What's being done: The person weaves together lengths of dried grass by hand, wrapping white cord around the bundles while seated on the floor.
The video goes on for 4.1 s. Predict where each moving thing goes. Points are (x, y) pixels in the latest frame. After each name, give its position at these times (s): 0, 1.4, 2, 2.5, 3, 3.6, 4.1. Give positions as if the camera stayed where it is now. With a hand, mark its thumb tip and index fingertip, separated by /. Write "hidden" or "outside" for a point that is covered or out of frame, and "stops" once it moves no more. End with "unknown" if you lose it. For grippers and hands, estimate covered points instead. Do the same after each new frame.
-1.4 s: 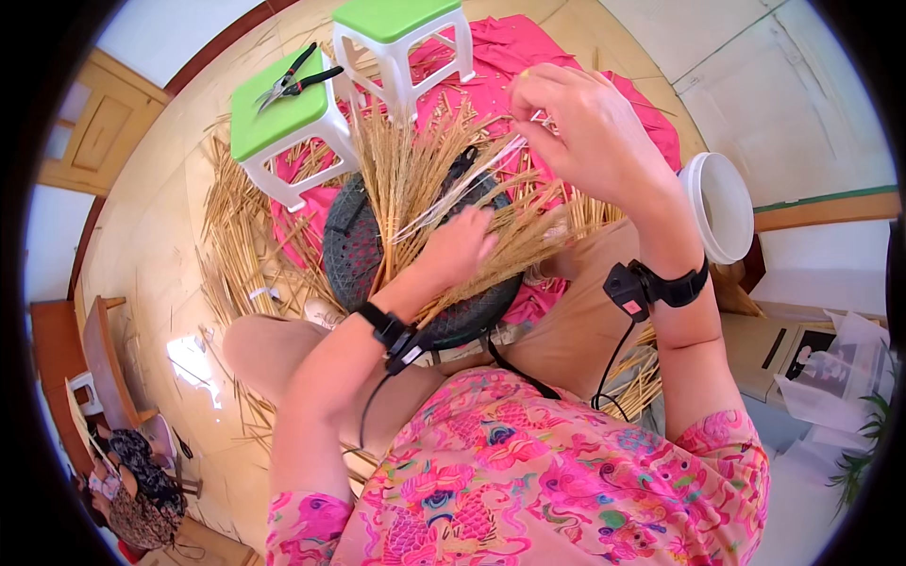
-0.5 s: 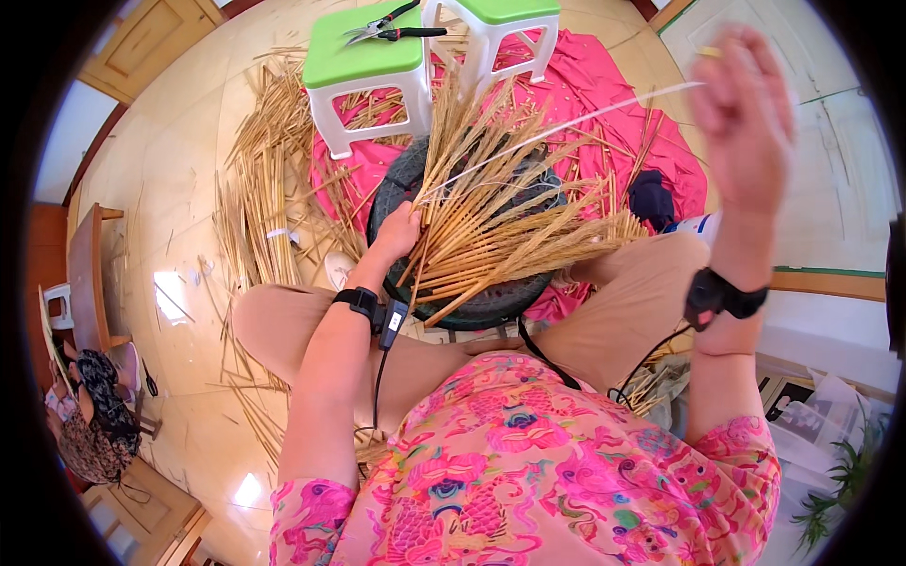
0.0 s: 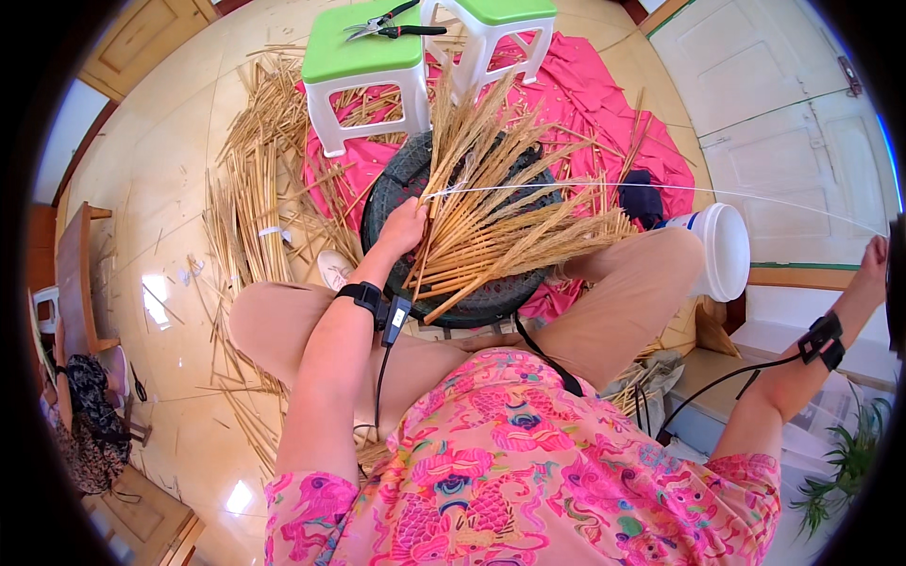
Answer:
white cord with needle: hidden (482, 204) (488, 188) (446, 180) (598, 167) (551, 186) (522, 195)
left hand: (424, 207)/(420, 212) (424, 209)/(427, 218) (425, 204)/(428, 216) (426, 205)/(418, 210) (419, 206)/(412, 210) (403, 196)/(396, 184) (415, 177)/(424, 196)

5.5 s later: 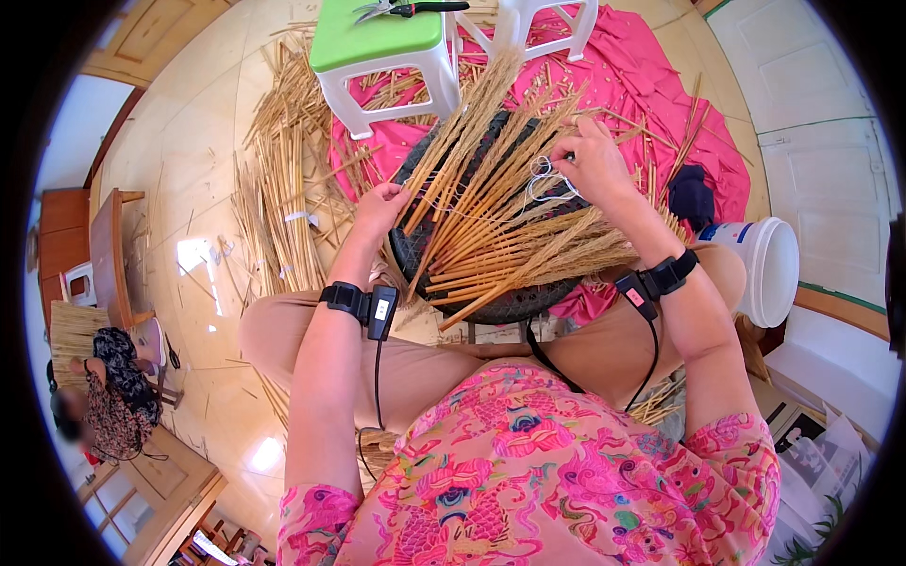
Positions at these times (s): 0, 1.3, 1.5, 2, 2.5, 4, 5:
left hand: (407, 191)/(405, 195) (406, 195)/(398, 204) (418, 204)/(413, 211) (428, 203)/(426, 207) (429, 200)/(437, 207) (431, 204)/(436, 217) (426, 203)/(428, 203)
right hand: (559, 159)/(560, 156) (546, 173)/(546, 170) (527, 181)/(526, 177) (471, 214)/(471, 215) (467, 208)/(466, 214) (471, 210)/(472, 217) (465, 212)/(463, 218)

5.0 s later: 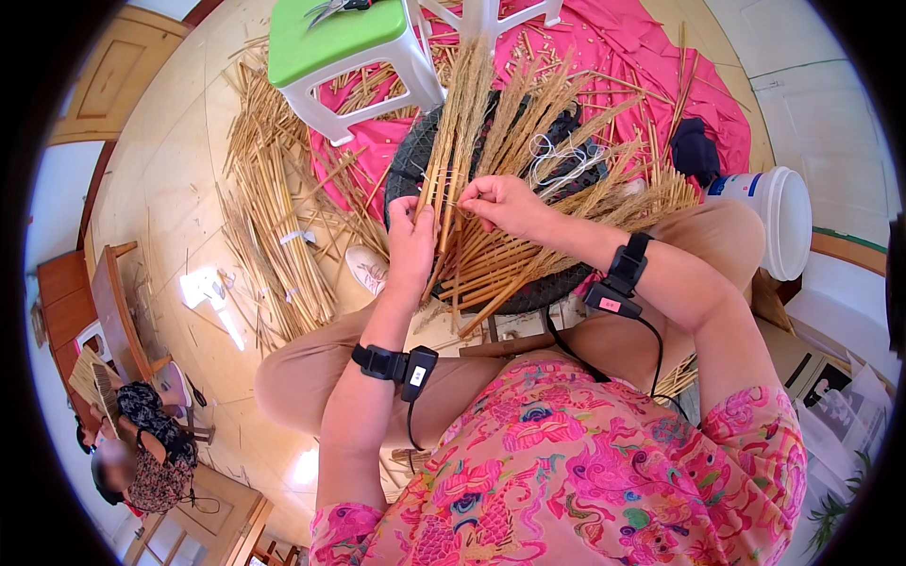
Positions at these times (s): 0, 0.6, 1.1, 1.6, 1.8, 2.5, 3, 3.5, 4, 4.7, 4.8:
white cord with needle: (556, 163) (563, 161) (560, 162) (563, 160) (561, 152) (499, 182) (498, 212) (507, 188) (512, 175) (492, 199) (502, 200)
left hand: (421, 203)/(423, 202) (432, 202)/(436, 218) (450, 208)/(448, 219) (458, 200)/(450, 210) (452, 197)/(446, 206) (436, 187)/(431, 197) (437, 181)/(430, 189) (428, 175)/(419, 182) (423, 180)/(430, 186) stops
right hand: (464, 205)/(463, 211) (464, 196)/(468, 202) (457, 197)/(467, 195) (446, 183)/(444, 174) (440, 183)/(432, 176) (366, 122)/(387, 133) (391, 137)/(413, 153) unknown

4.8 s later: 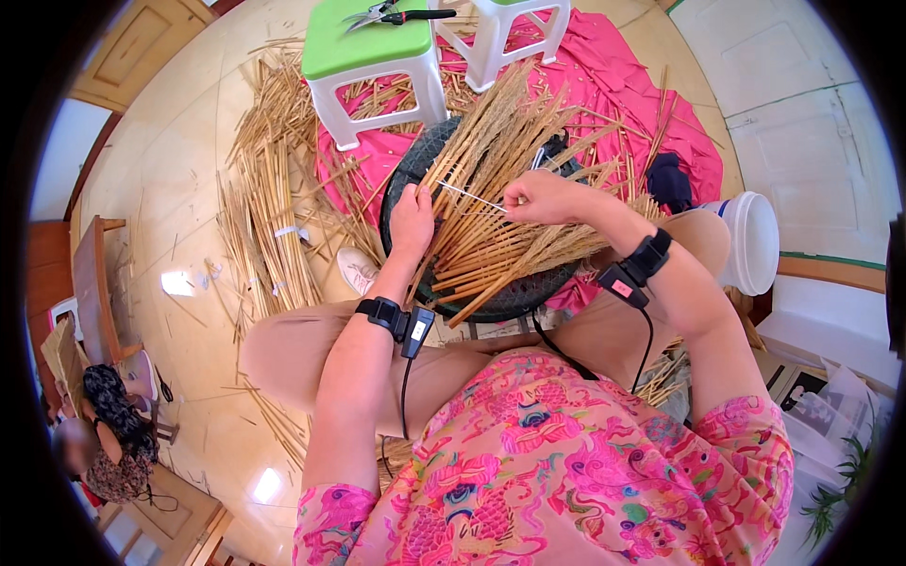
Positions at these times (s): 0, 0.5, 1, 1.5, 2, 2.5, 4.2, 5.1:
white cord with needle: (498, 207) (471, 176) (530, 162) (480, 181) (511, 183) (491, 197) (636, 163) (531, 169)
right hand: (510, 221)/(517, 214) (479, 166)/(481, 156) (451, 183)/(456, 181) (483, 194)/(488, 192) (519, 188)/(520, 181) (466, 178)/(472, 175) unknown

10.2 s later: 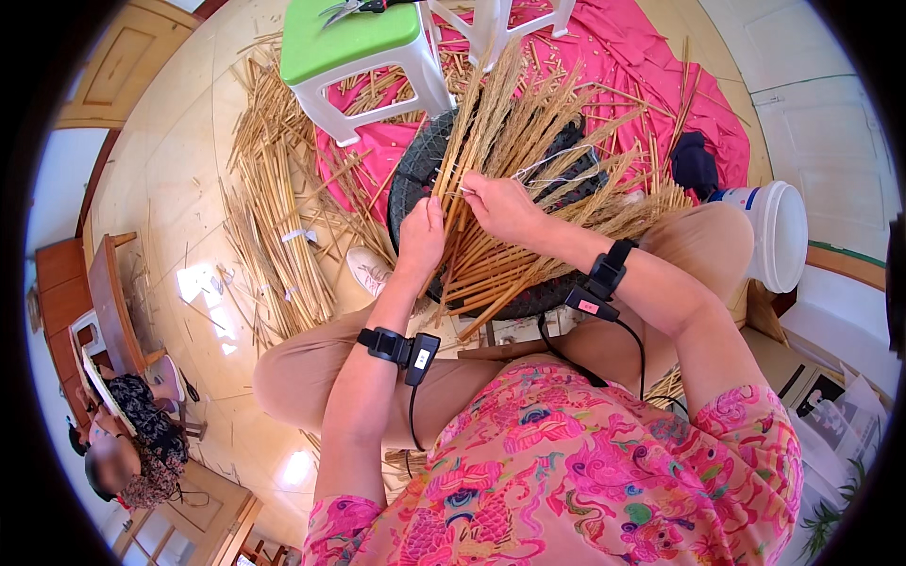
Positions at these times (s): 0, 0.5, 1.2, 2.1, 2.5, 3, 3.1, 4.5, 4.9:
white cord with needle: (538, 168) (538, 169) (540, 168) (539, 168) (540, 168) (543, 168) (543, 168) (404, 178) (394, 250)
left hand: (435, 197)/(435, 213) (439, 202)/(437, 215) (437, 196)/(436, 211) (441, 202)/(438, 214) (445, 208)/(440, 217) (452, 210)/(444, 220) (452, 210)/(444, 220) (444, 199)/(436, 207) (424, 200)/(414, 208)
right hand: (470, 195)/(472, 192) (467, 198)/(468, 195) (467, 195)/(468, 191) (466, 199)/(465, 191) (460, 204)/(469, 201) (454, 201)/(458, 196) (455, 201)/(458, 197) (315, 95)/(320, 104) unknown

